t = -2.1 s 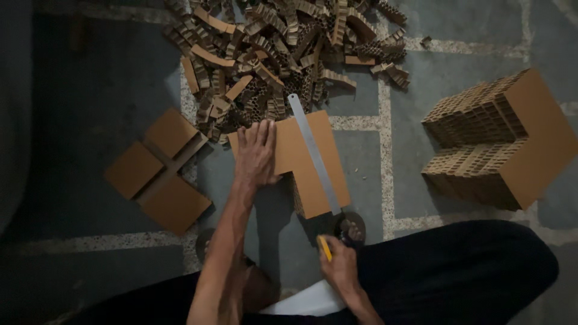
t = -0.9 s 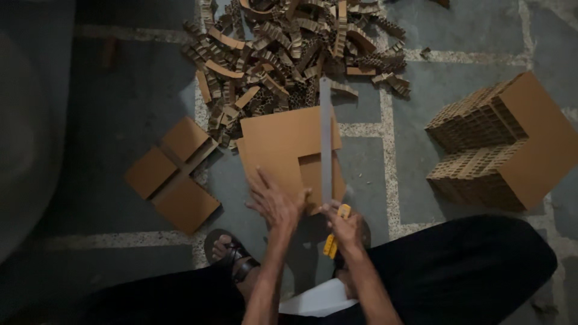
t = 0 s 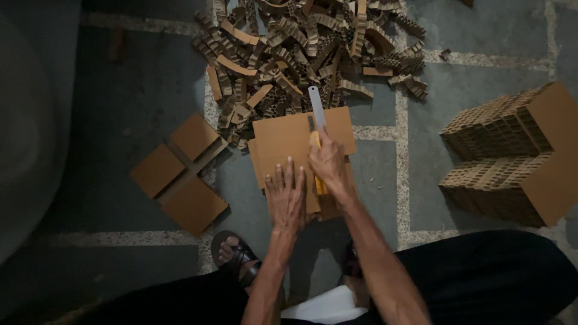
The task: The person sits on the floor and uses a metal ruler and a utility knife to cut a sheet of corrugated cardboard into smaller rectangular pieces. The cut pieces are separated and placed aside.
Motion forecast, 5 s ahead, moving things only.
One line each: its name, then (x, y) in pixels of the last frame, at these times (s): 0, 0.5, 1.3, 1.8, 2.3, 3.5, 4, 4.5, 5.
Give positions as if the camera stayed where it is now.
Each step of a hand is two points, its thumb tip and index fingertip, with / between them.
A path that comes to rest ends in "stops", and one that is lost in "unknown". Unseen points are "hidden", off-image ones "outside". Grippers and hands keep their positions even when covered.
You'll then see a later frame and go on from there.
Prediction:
metal ruler: (324, 144) (324, 144) (324, 144) (329, 152) (316, 157) stops
yellow utility knife: (318, 161) (316, 151) (322, 187) (345, 183) (330, 187) stops
left hand: (311, 217)/(301, 168) (316, 220)/(301, 168) (313, 215)/(300, 168) (308, 181)/(298, 151) (319, 169)/(294, 115) (314, 168)/(293, 117) (317, 168)/(296, 118) (316, 169)/(304, 124) (314, 168)/(304, 123)
right hand: (316, 142)/(321, 125) (307, 126)/(305, 126) (312, 161)/(314, 151) (331, 171)/(343, 167) (319, 175)/(326, 164) stops

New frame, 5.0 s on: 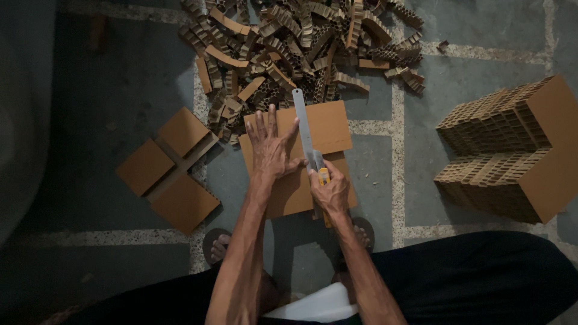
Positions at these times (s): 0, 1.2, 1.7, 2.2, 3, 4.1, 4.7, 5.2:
metal ruler: (308, 153) (308, 152) (309, 152) (309, 152) (309, 152) (309, 155) (327, 141) (325, 133)
yellow utility knife: (324, 184) (324, 184) (325, 183) (327, 155) (319, 126) (323, 187) (333, 161) (313, 137)
left hand: (308, 165)/(298, 118) (305, 162)/(297, 119) (302, 154)/(303, 115) (302, 151)/(303, 116) (303, 158)/(304, 114) (303, 166)/(299, 116) (307, 218)/(294, 152) (304, 221)/(295, 153)
right hand: (311, 172)/(317, 162) (312, 170)/(318, 161) (314, 169)/(320, 160) (323, 143)/(332, 126) (309, 105)/(305, 105) (313, 177)/(327, 165) (327, 156)/(332, 142) (311, 131)/(312, 116)

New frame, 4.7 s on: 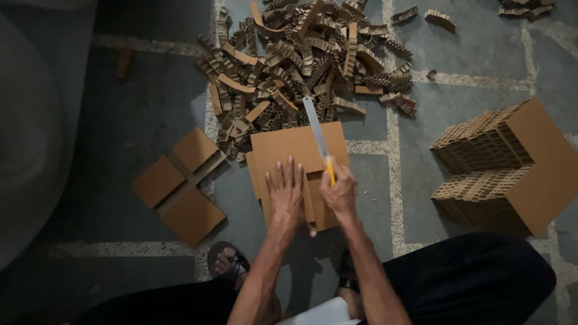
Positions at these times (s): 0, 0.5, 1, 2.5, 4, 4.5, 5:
metal ruler: (325, 155) (336, 150) stops
yellow utility knife: (331, 173) (304, 144) (306, 158) (295, 165) (348, 277) stops
L-shaped honeycomb cardboard sheet: (294, 164) (291, 163) (291, 163) (291, 163) (282, 174) (304, 241) (318, 226)
left hand: (308, 228)/(296, 166) (305, 231)/(297, 167) (310, 227)/(297, 165) (300, 197)/(298, 156) (299, 231)/(283, 222) (287, 244)/(286, 229) (329, 246)/(313, 227)
right hand: (326, 169)/(330, 156) (311, 146)/(312, 134) (314, 155)/(313, 149) (301, 161)/(307, 157) (339, 212)/(343, 194) (383, 219)/(358, 203) (350, 206)/(361, 171)

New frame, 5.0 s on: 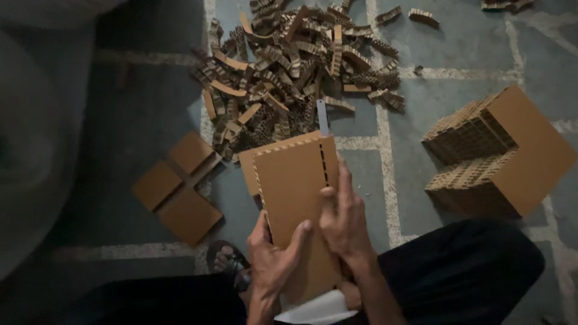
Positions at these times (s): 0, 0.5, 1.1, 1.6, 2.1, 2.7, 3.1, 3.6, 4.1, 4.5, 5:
L-shaped honeycomb cardboard sheet: (298, 208) (293, 223) (313, 213) (307, 217) (300, 209) (294, 207) (289, 218) (292, 215) (303, 212) (295, 207) (299, 192)
narrow cardboard strip: hidden hidden hidden (309, 211) (306, 199) (386, 106) (285, 82) hidden hidden hidden hidden
short cardboard strip: hidden hidden hidden hidden hidden (328, 190) (325, 198) (331, 177) (363, 146) (366, 93) hidden
left hand: (306, 223)/(292, 208) (307, 234)/(277, 206) (312, 256)/(306, 242) (310, 249)/(305, 233) (298, 243)/(287, 224) (284, 244)/(276, 227) (282, 248)/(276, 229) (293, 237)/(285, 219) (291, 249)/(282, 226) (292, 223)/(282, 199) (295, 192)/(285, 185)
right hand: (325, 186)/(338, 156) (320, 209)/(316, 184) (304, 219)/(297, 211) (324, 218)/(310, 201) (326, 222)/(326, 180) (368, 144)/(366, 146) (322, 208)/(316, 189) (316, 177)/(318, 169) (353, 155)/(351, 158) (343, 143)/(370, 106) (331, 176)/(324, 160)

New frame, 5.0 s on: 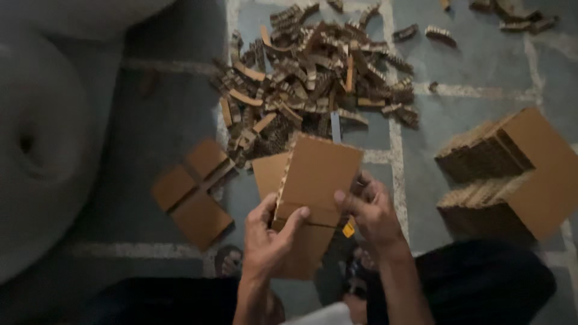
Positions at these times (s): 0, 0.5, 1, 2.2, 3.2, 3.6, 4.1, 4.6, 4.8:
yellow utility knife: (347, 227) (347, 227) (347, 227) (347, 227) (299, 162) (295, 164) (294, 163) (296, 166) (308, 179)
L-shaped honeycomb cardboard sheet: (312, 203) (303, 199) (308, 207) (200, 173) (199, 179) stops
L-shaped honeycomb cardboard sheet: (269, 172) (269, 172) (269, 172) (269, 172) (269, 172) (269, 172) (269, 172) (269, 172) (291, 157)
short honeycomb cardboard strip: hidden hidden (326, 204) (375, 141) stops
left hand: (308, 204)/(299, 196) (322, 210)/(298, 213) (329, 240)/(330, 214) (150, 155)/(89, 125) (279, 178)/(280, 150) (277, 182)/(280, 152) (276, 183)/(280, 150) (291, 200)/(279, 154) (291, 192)/(279, 150)
right hand: (344, 190)/(337, 174) (328, 216)/(327, 192) (336, 200)/(330, 194) (201, 223)/(209, 221) (295, 156)/(296, 151) (291, 157)/(293, 146) (292, 156)/(294, 148) (293, 164)/(293, 158) (300, 183)/(300, 182)

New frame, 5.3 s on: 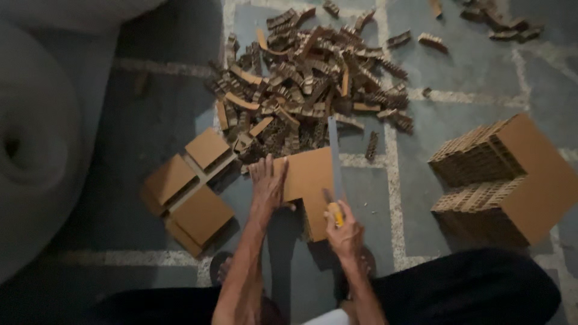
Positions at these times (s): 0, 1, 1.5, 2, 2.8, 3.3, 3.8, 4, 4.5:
metal ruler: (336, 165) (330, 162) (304, 181) (304, 185) (306, 189) stops
yellow utility knife: (336, 214) (334, 217) (318, 233) (325, 236) (336, 253) stops
left hand: (294, 210)/(285, 156) (311, 218)/(287, 151) (308, 207)/(292, 151) (311, 208)/(292, 153) stops
right hand: (327, 214)/(337, 204) (332, 217)/(335, 198) (318, 236)/(314, 221) (317, 233)/(320, 222) (322, 241)/(325, 235) (322, 244)/(323, 231) stops

